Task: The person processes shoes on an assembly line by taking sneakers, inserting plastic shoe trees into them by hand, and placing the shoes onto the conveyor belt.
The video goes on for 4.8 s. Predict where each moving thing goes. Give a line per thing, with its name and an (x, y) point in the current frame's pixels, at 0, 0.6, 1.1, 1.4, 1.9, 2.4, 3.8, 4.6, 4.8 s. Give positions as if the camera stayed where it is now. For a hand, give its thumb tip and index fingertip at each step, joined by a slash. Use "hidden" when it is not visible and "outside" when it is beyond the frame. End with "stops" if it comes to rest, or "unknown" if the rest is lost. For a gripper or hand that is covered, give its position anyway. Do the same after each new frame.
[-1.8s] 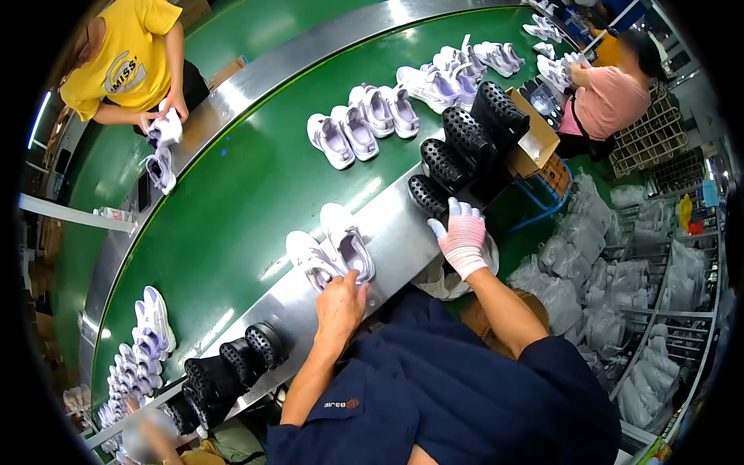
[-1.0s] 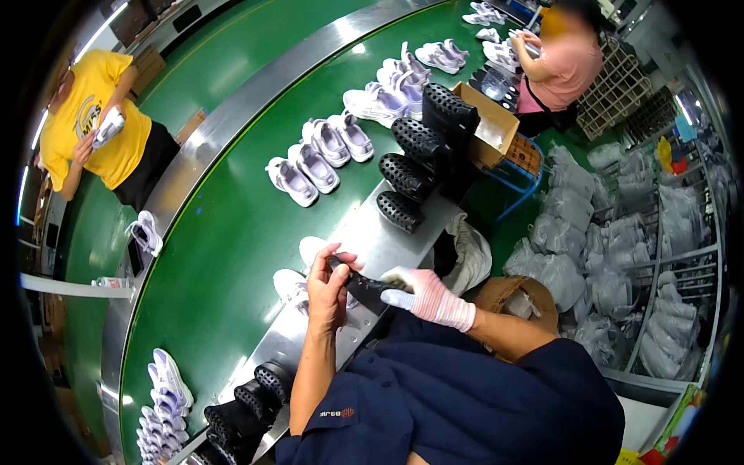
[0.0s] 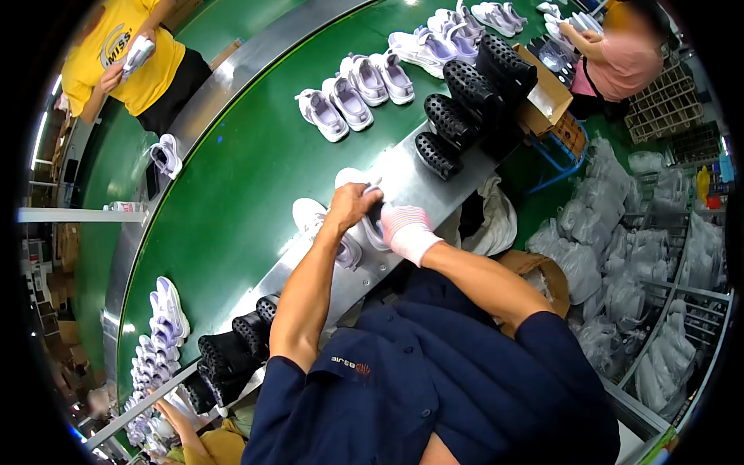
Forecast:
white and lilac sneaker: (320, 227) (320, 227) (317, 224) (319, 226) (319, 226) (319, 226) (319, 240) (299, 247) (297, 241)
black perforated shoe tree: (250, 331) (250, 331) (250, 331) (250, 331) (251, 332) (319, 271) (350, 243) hidden hidden
left hand: (381, 193)/(370, 198) (372, 216)/(345, 194) (346, 245)/(329, 242) (265, 342)/(256, 344) (260, 344)/(247, 350) (322, 301)/(297, 293) (330, 243)/(324, 227) (345, 278)/(327, 262) (376, 267)/(363, 243)
right hand: (380, 225)/(386, 221) (384, 213)/(390, 206) (370, 214)/(377, 205) (365, 246)/(377, 235) (347, 283)/(354, 273) (315, 288)/(312, 291) (351, 251)/(352, 232) (371, 229)/(381, 219) (385, 217)/(388, 211)

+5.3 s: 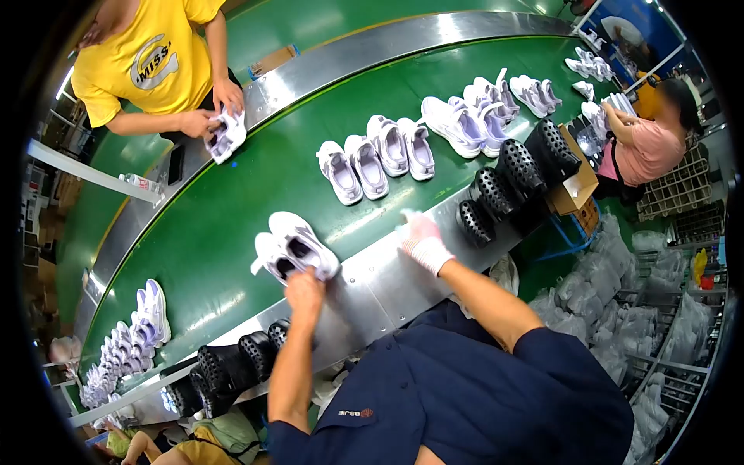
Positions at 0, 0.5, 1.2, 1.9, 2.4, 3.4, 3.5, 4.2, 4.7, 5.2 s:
white and lilac sneaker: (305, 244) (262, 100) stops
white and lilac sneaker: (279, 258) (263, 62) stops
white and purple strap sneaker: (450, 127) (450, 127) (450, 127) (449, 120) (461, 42) (344, 264) stops
white and purple strap sneaker: (477, 126) (477, 126) (477, 126) (473, 113) (488, 55) (373, 244) (374, 259) (396, 262) (411, 255) (410, 256)
white and lilac sneaker: (338, 172) (340, 163) (367, 151) (364, 154) (362, 159) (393, 152) stops
white and lilac sneaker: (366, 166) (367, 161) (390, 157) (418, 148) stops
white and lilac sneaker: (387, 144) (387, 142) (408, 134) (438, 130) stops
white and lilac sneaker: (416, 148) (413, 139) (434, 135) (464, 145) stops
left hand: (320, 280)/(311, 272) (380, 200)/(373, 180) (398, 186)/(396, 164) (367, 225)/(355, 206) (366, 171)/(352, 154) (326, 262)/(324, 259) (316, 267)/(300, 260) (384, 232)/(382, 237) (401, 242)/(395, 249) (396, 241)/(390, 250)
right hand: (398, 228)/(403, 213) (397, 168)/(404, 163) (421, 151)/(425, 151) (473, 118)/(482, 122) (482, 48)/(489, 48) (372, 285)/(380, 280) (383, 282)/(383, 278) (412, 261)/(414, 256) (529, 197)/(555, 180) (500, 216)/(517, 201)

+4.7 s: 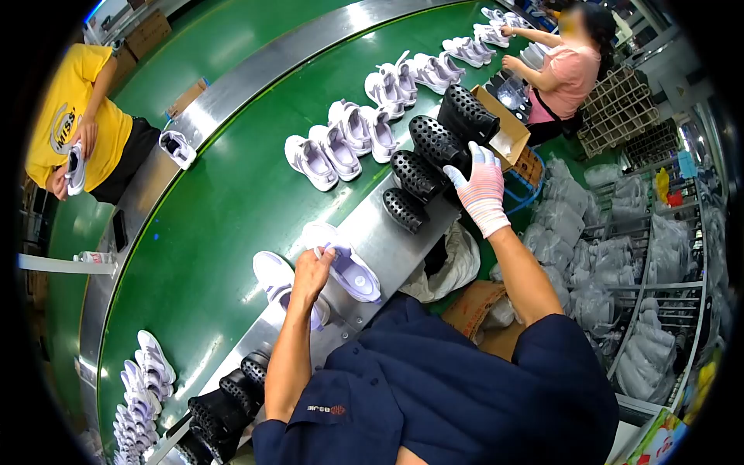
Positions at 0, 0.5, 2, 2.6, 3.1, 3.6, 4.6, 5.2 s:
white and purple strap sneaker: (344, 263) (345, 264) (351, 245) (333, 255) stops
black perforated shoe tree: (436, 141) (436, 141) (363, 254) hidden hidden hidden hidden hidden
black perforated shoe tree: (206, 416) (206, 416) (206, 416) (206, 416) (194, 430) (249, 377) (282, 342) (316, 362)
left hand: (332, 252)/(330, 260) (327, 252)/(326, 262) (359, 272)/(337, 261) (255, 396)/(245, 398) (212, 441)/(198, 451) (255, 408)/(244, 406) (212, 439)/(202, 448) (283, 350)/(275, 346)
right hand: (449, 169)/(473, 144) (423, 198)/(437, 177) (374, 258)/(378, 252) (352, 288)/(354, 273) (313, 346)/(311, 335) (284, 373)/(286, 363) (298, 361)/(306, 365) (332, 352)/(329, 337)

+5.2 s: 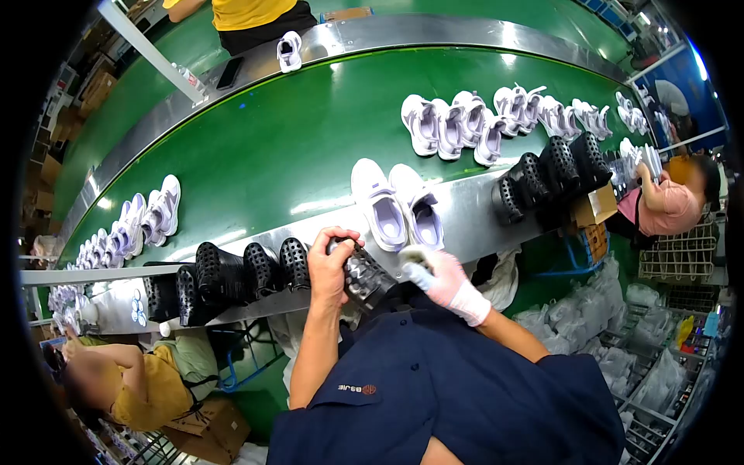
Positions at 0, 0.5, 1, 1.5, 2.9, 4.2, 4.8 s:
white and purple strap sneaker: (379, 203) (379, 203) (382, 193) (379, 208) (289, 143) hidden hidden
white and purple strap sneaker: (417, 207) (417, 207) (417, 207) (417, 207) (317, 143) hidden hidden
black perforated shoe tree: (365, 277) (404, 249) (398, 230) hidden hidden hidden hidden
white and lilac sneaker: (488, 138) (488, 138) (488, 138) (488, 138) (483, 133) (477, 129) (477, 129)
left hand: (350, 242)/(345, 234) (392, 223)/(384, 220) (372, 209)/(367, 191) (384, 235)/(378, 211) (324, 180)/(316, 158) (434, 322)/(431, 319) (394, 263)/(383, 263)
right hand: (404, 267)/(403, 255) (417, 262)/(434, 260) (411, 238)/(427, 240) (395, 236)/(398, 225) (471, 155)/(479, 140) (459, 310)/(454, 312) (431, 296)/(430, 297)

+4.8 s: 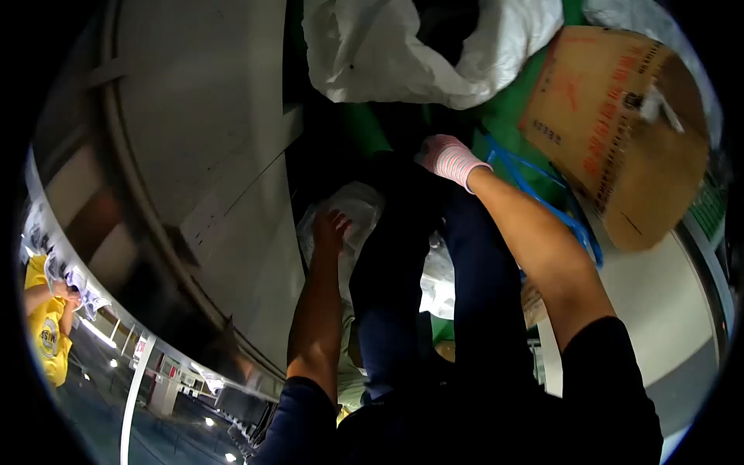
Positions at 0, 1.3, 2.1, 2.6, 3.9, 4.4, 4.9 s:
stack of black shoe trees: hidden (307, 172) (347, 155) (362, 164) (104, 353) (160, 385) (182, 403)
stack of black shoe trees: hidden (303, 152) (357, 132) (371, 132) (60, 366) hidden hidden
left hand: (326, 201)/(329, 203) (290, 183)/(305, 173) (324, 146)/(340, 137) (327, 153)/(353, 137) (76, 354)/(97, 302) (140, 381)/(147, 350) (177, 406)/(192, 377)
right hand: (421, 163)/(427, 156) (302, 164)/(306, 143) (354, 138)/(364, 111) (386, 135)/(369, 132) unknown

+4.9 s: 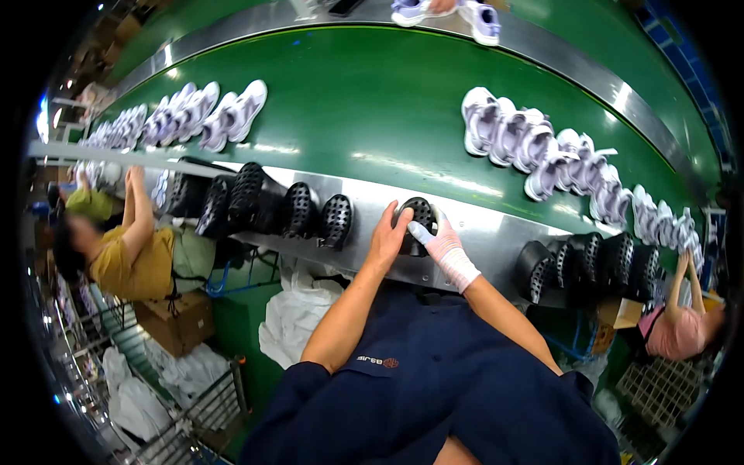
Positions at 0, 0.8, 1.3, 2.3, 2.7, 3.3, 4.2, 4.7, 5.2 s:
white and lilac sneaker: (479, 121) (479, 121) (479, 121) (479, 121) (479, 121) (479, 121) (460, 111) (449, 177) (442, 215)
white and lilac sneaker: (505, 131) (505, 131) (505, 131) (505, 131) (505, 131) (505, 131) (485, 127) (482, 191) (474, 230)
white and lilac sneaker: (544, 173) (544, 173) (544, 173) (544, 173) (544, 173) (544, 173) (548, 157) (563, 153) (563, 153)
stack of black shoe trees: (416, 226) (387, 237) (387, 237) (387, 237) (358, 219) (339, 213) (345, 215) stops
stack of black shoe trees: (534, 270) (534, 270) (534, 270) (534, 270) (534, 270) (534, 270) (534, 270) (543, 276) (553, 282)
short stack of black shoe trees: (335, 221) (335, 231) (291, 213) (293, 214) (297, 214) (301, 206) stops
left hand: (408, 211)/(393, 203) (342, 252)/(316, 242) (304, 245)/(259, 237) (313, 232)/(284, 232) (321, 238)/(288, 233) (309, 256)/(283, 245) (494, 159)/(492, 146) (502, 230)/(491, 220) (488, 279)/(495, 260)
right hand: (409, 227)/(434, 206) (366, 212)/(376, 172) (290, 196)/(307, 176) (334, 203)/(348, 161) (353, 225)/(372, 225) (346, 211)/(365, 210) (544, 183)/(542, 184) (581, 231)/(587, 227) (534, 305)/(559, 306)

